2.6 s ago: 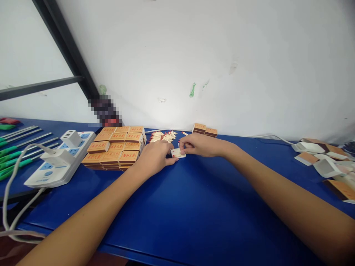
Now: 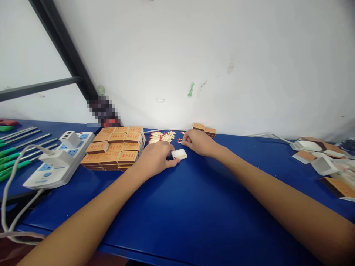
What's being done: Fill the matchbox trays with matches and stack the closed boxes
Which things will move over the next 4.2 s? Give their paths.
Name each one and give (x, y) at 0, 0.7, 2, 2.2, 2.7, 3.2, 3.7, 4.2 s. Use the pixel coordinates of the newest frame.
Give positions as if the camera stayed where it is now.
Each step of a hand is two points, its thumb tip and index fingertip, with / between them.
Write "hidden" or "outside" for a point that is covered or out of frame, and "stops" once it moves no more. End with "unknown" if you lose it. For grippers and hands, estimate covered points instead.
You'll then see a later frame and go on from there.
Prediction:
red-tipped match: hidden hidden (181, 139) (180, 137) (179, 141) (177, 152) stops
right hand: (183, 142)/(185, 144) (180, 144)/(184, 146) (186, 138)/(183, 136) (183, 139)/(183, 139) (182, 140)/(184, 143) (178, 150)/(181, 153) (181, 154)/(187, 153) (177, 154)/(184, 154)

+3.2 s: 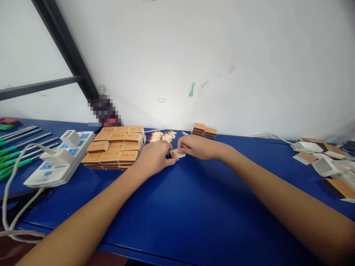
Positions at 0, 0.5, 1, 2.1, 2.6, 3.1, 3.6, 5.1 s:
red-tipped match: (184, 134) (184, 134) (184, 134) (178, 137) (181, 141) (177, 153) (178, 154) hidden
right hand: (179, 150)/(182, 153) (182, 154)/(187, 153) (178, 154)/(185, 154) (183, 138)/(183, 140) (184, 143)/(187, 146) (186, 154)/(186, 154) (179, 155)/(182, 156) (174, 134)/(179, 134)

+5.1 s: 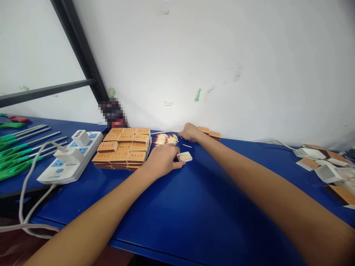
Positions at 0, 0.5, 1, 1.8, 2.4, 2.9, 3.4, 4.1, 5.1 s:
white matchbox tray: (185, 157) (184, 156) (183, 155) (186, 158) (194, 167) (196, 167) (192, 163) (194, 166) (192, 163)
red-tipped match: (187, 146) (187, 144) (182, 154) hidden hidden hidden hidden hidden hidden
red-tipped match: hidden hidden hidden hidden (193, 151) (199, 150) (192, 160) hidden hidden
left hand: (183, 162)/(178, 157) (183, 162)/(177, 158) (181, 160)/(177, 155) (184, 164)/(179, 159) (192, 173)/(187, 167) (193, 173)/(189, 167) (190, 169)/(186, 162) stops
right hand: (179, 136)/(184, 137) (185, 145)/(190, 148) (188, 154)/(190, 155) (177, 138)/(181, 138) (196, 152)/(199, 153) (204, 152)/(205, 155) (197, 162)/(198, 165) (191, 149)/(197, 153) (199, 152)/(201, 157)

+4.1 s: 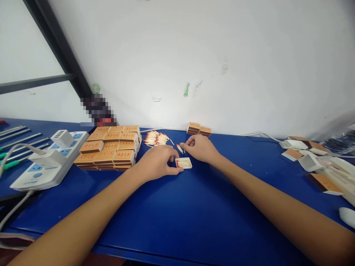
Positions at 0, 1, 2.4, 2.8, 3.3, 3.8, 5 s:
red-tipped match: hidden (179, 150) (180, 149) (182, 150) (183, 148) (177, 158) hidden
right hand: (181, 146)/(187, 149) (189, 149)/(192, 153) (180, 147)/(185, 149) (182, 147)/(186, 150) (187, 149)/(190, 151) (180, 159)/(184, 162) (175, 139)/(180, 145)

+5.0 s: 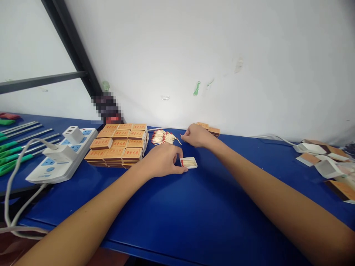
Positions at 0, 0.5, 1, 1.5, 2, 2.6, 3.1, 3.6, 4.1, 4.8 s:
white matchbox tray: (189, 163) (184, 158) (180, 154) (181, 155) (182, 154) (182, 154) (180, 152) stops
red-tipped match: (179, 141) (179, 141) (178, 152) hidden hidden hidden hidden hidden hidden hidden
red-tipped match: hidden hidden hidden (175, 136) (178, 138) (180, 138) (181, 138) (183, 139) (181, 140) (179, 150)
left hand: (186, 170)/(181, 164) (182, 164)/(175, 159) (179, 158)/(172, 155) (180, 159)/(173, 156) (180, 160)/(174, 156) (180, 160)/(174, 156) (178, 157)/(172, 154) stops
right hand: (183, 139)/(187, 145) (181, 142)/(187, 148) (184, 152)/(185, 154) (175, 135)/(178, 136) (177, 138)/(183, 140) (182, 140)/(185, 142) (184, 139)/(187, 142) (185, 139)/(188, 142) (181, 141)/(185, 142) (184, 151)/(185, 154)

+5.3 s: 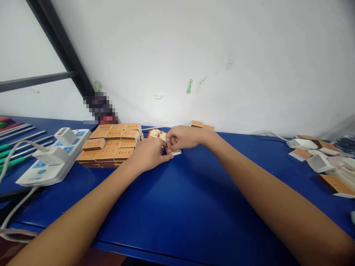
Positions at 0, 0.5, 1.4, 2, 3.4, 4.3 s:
white matchbox tray: (174, 151) (174, 152) (183, 163) (185, 165) (173, 147) (192, 179)
red-tipped match: hidden hidden (178, 137) (169, 133) (172, 144) hidden
left hand: (172, 156)/(166, 154) (172, 156)/(163, 156) (182, 171)/(176, 163) (183, 173)/(177, 165) (173, 152)/(167, 148) (189, 189)/(185, 177)
right hand: (173, 152)/(171, 151) (175, 151)/(164, 153) (179, 141)/(184, 141) (169, 134)/(172, 135) (178, 145)/(179, 149) (161, 148)/(163, 149)

